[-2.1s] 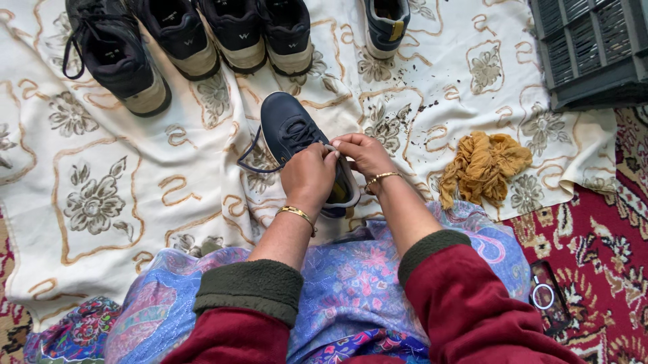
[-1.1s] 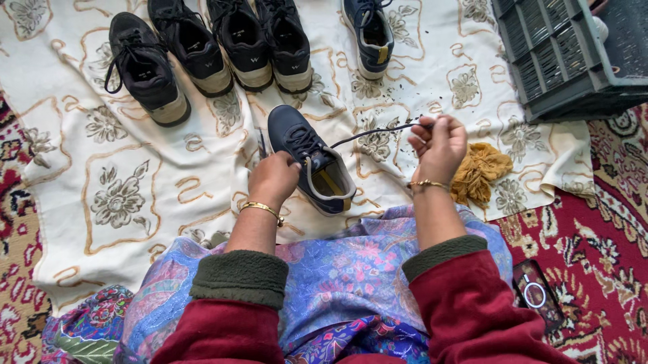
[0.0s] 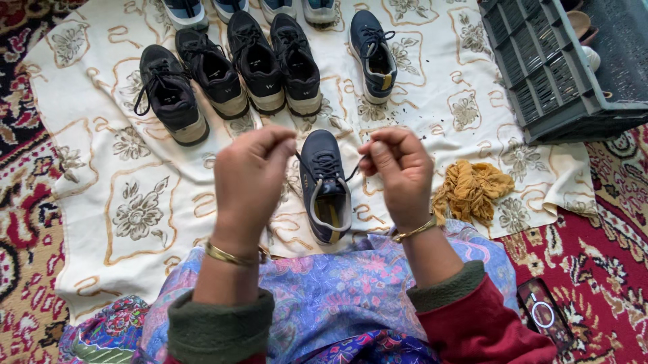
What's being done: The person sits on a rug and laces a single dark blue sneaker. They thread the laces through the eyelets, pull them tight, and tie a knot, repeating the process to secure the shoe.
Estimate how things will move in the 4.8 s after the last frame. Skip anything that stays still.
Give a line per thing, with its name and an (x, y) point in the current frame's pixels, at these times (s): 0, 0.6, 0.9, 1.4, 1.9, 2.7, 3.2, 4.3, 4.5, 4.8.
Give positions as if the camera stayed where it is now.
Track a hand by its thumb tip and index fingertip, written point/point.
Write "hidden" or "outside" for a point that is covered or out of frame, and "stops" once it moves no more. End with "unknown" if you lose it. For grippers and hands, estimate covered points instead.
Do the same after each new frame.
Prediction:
dark blue shoelace: (326, 172) (314, 170) (306, 191) (341, 170) (335, 164) (327, 168) stops
left hand: (289, 140)/(289, 132) (301, 152)/(304, 137) (327, 182)/(337, 171) (336, 157)/(343, 167) (336, 171)/(332, 165) (318, 154)/(316, 152) (317, 152)/(315, 149) (314, 163)/(318, 159) (317, 166)/(317, 167) (323, 164)/(323, 166)
right hand: (376, 142)/(375, 135) (319, 185)/(324, 180) (313, 199)/(313, 189) (358, 131)/(355, 130) (348, 149)/(347, 148) (348, 172)/(337, 175) (345, 167)/(347, 162) (339, 160)/(336, 164) (333, 169)/(322, 163) (330, 174)/(323, 160)

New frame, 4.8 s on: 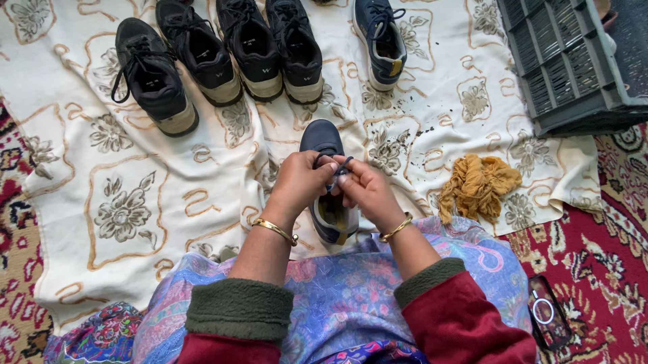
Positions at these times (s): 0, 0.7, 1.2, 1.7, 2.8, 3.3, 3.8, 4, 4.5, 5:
dark blue shoelace: (335, 168) (330, 171) (333, 172) (335, 162) (323, 173) (331, 168) (340, 161) stops
left hand: (333, 167)/(332, 169) (270, 164)/(272, 161) (287, 142)/(292, 141) (335, 148)/(335, 140) (296, 152)/(302, 156) (310, 143)/(318, 147) (337, 171)/(344, 169) (338, 159)/(339, 169) (338, 165)/(337, 175) (327, 179)/(337, 172)
right hand: (341, 179)/(333, 162) (394, 161)/(392, 171) (396, 152)/(392, 157) (342, 161)/(335, 161) (344, 174)/(345, 186) (370, 154)/(361, 159) (339, 117)/(336, 121) (344, 135)/(346, 131) (359, 152)/(366, 132) (356, 162)/(359, 167)

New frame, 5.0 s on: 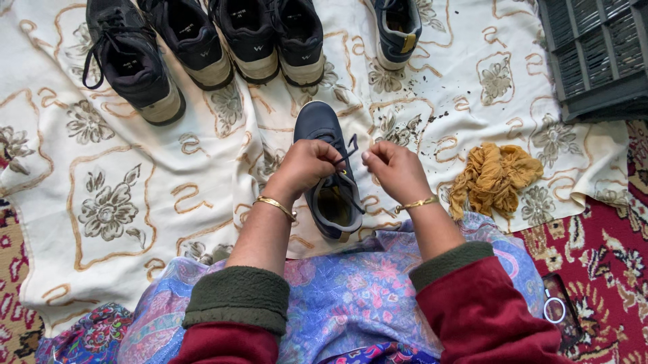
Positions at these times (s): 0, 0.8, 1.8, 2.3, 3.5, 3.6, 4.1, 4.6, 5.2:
dark blue sneaker: (327, 170) (327, 169) (326, 167) (328, 167) (325, 166) (325, 164) (315, 149) stops
dark blue shoelace: (345, 157) (341, 156) (338, 152) (338, 153) (335, 158) (337, 155) (319, 136) (324, 137) (317, 137)
left hand: (330, 171)/(340, 163) (329, 155)/(328, 151) (326, 142)/(328, 147) (324, 145)/(325, 152) (333, 154)/(335, 152) (332, 152)/(333, 149) (310, 137)/(317, 131) (317, 137)/(316, 131) (313, 136)/(310, 130)
right hand: (362, 155)/(364, 159) (350, 162)/(355, 158) (354, 148)/(357, 144) (359, 151)/(363, 141) (341, 171)/(341, 173) (343, 157)/(341, 155) (328, 144)/(321, 131) (327, 145)/(326, 134) (326, 142)/(318, 127)

